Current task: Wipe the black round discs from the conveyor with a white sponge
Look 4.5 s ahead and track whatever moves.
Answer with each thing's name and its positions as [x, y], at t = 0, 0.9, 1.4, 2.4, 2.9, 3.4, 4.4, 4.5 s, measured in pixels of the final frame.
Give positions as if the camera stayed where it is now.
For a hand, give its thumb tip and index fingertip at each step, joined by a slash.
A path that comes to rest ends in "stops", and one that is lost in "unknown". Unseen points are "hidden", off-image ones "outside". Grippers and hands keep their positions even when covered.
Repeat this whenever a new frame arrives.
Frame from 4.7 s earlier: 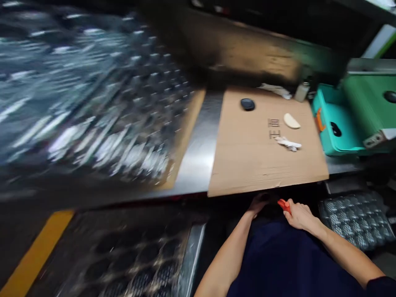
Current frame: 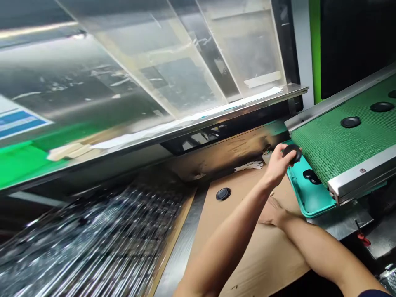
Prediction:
black round disc: [292, 153] [238, 202] [241, 201] [245, 206] [242, 205] stops
left hand: [296, 152]/[290, 152] [232, 196]/[237, 192] [234, 195]/[242, 191] [235, 194]/[251, 200] [232, 193]/[249, 196] [234, 191]/[249, 195] stops

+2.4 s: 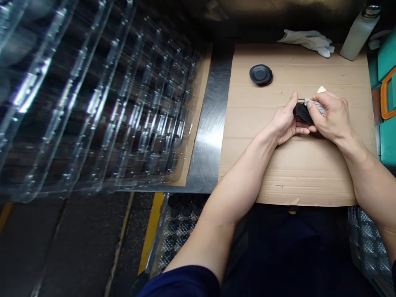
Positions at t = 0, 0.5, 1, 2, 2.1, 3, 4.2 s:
crumpled white cloth glove: [316, 106] [332, 89] hidden hidden hidden [321, 105] [332, 104]
left hand: [297, 88]/[314, 110] [297, 82]/[316, 102] [303, 81]/[320, 101] [304, 79]/[320, 100] [305, 79]/[321, 100] [307, 85]/[318, 112] [297, 94]/[316, 111]
right hand: [308, 102]/[308, 105] [328, 80]/[323, 87] unknown

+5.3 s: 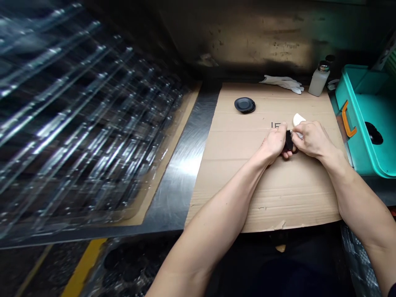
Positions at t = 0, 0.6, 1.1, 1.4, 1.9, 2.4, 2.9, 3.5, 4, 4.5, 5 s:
black round disc: [288, 141] [283, 137] [273, 128] [280, 127] [272, 128] [280, 127] [279, 126] [281, 130] [283, 131] [273, 132] [277, 129]
white half-round sponge: [298, 120] [298, 120] [301, 123] [304, 114] [280, 124] [302, 117] [283, 140] [292, 138] [291, 143] [280, 121] [307, 116]
crumpled white cloth glove: [298, 134] [303, 129] [336, 147] stops
left hand: [288, 118]/[297, 140] [280, 119]/[294, 133] [268, 119]/[287, 124] [273, 116]/[288, 116] [273, 117]/[287, 116] [270, 117]/[283, 116] [276, 119]/[286, 119] [277, 120]/[289, 122] [277, 120]/[288, 122] [272, 120]/[285, 119] [269, 117]/[283, 119]
right hand: [293, 133]/[293, 139] [299, 127]/[297, 133] [299, 122]/[303, 118] [297, 122]/[298, 113] [277, 131]/[274, 123] [293, 127]/[302, 107] [284, 134]/[278, 133] [292, 136]/[285, 134] [288, 137]/[284, 136] [284, 126]/[283, 117] [304, 116]/[304, 109]

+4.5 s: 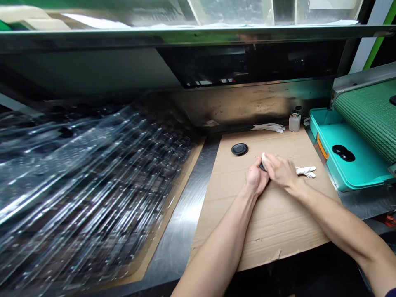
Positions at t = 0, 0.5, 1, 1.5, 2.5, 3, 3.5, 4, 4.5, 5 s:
black round disc: [262, 166] [265, 162] [260, 157] [264, 160] [267, 162] [268, 161] [265, 160] [261, 157] stops
white half-round sponge: [264, 158] [284, 149] [298, 152] [299, 154] [299, 154] [299, 154] [299, 154] [299, 154] [259, 157] [262, 155]
crumpled white cloth glove: [306, 172] [306, 172] [306, 172] [268, 176] [261, 158] [276, 175] [262, 160] [280, 193] stops
left hand: [261, 156]/[270, 153] [258, 155]/[268, 154] [251, 153]/[261, 150] [256, 154]/[265, 152] [263, 155]/[269, 154] [260, 154]/[269, 152] [263, 155]/[270, 155] [250, 152]/[260, 150] [254, 153]/[263, 150] [253, 153]/[264, 150]
right hand: [270, 159]/[268, 152] [285, 149]/[285, 143] [300, 166]/[299, 165] [269, 161]/[266, 160] [270, 157]/[267, 159] [280, 158]/[275, 158] [272, 160]/[268, 162] [285, 154]/[292, 149] [268, 168]/[260, 161] [271, 170]/[262, 163]

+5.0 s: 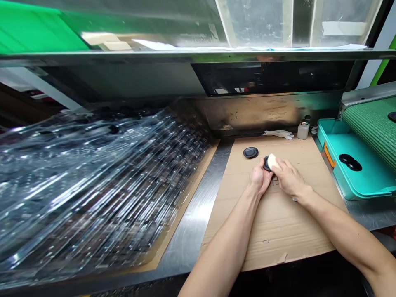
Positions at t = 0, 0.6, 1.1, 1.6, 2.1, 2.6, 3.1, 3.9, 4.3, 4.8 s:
black round disc: [267, 163] [270, 156] [266, 159] [267, 164] [243, 151] [251, 152] [266, 177] [291, 275] [293, 266] [295, 278]
black round disc: [251, 153] [251, 153] [251, 153] [251, 153] [251, 153] [254, 155] [267, 179] [292, 280] [294, 270] [295, 282]
white half-round sponge: [272, 161] [295, 155] [297, 157] [297, 157] [297, 156] [297, 157] [305, 162] stops
crumpled white cloth glove: [295, 199] [295, 199] [281, 173] [290, 180] [297, 182] stops
left hand: [263, 158]/[273, 156] [269, 157]/[267, 152] [272, 161]/[257, 145] [266, 155]/[269, 161] [246, 151]/[243, 146] [258, 156]/[251, 144] [272, 192]/[269, 180] [293, 262]/[296, 263] [293, 250]/[294, 250] [307, 289]/[301, 261]
right hand: [279, 175]/[270, 168] [289, 161]/[292, 164] [285, 171]/[289, 176] [288, 164]/[292, 171] [298, 160]/[298, 158] [296, 159]/[298, 158] outside outside outside outside

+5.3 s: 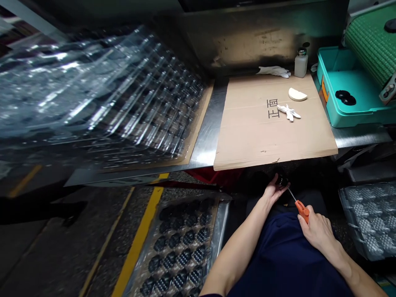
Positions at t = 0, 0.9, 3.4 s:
left hand: [278, 173]/[282, 176] [285, 174]/[286, 174] [15, 50]/outside

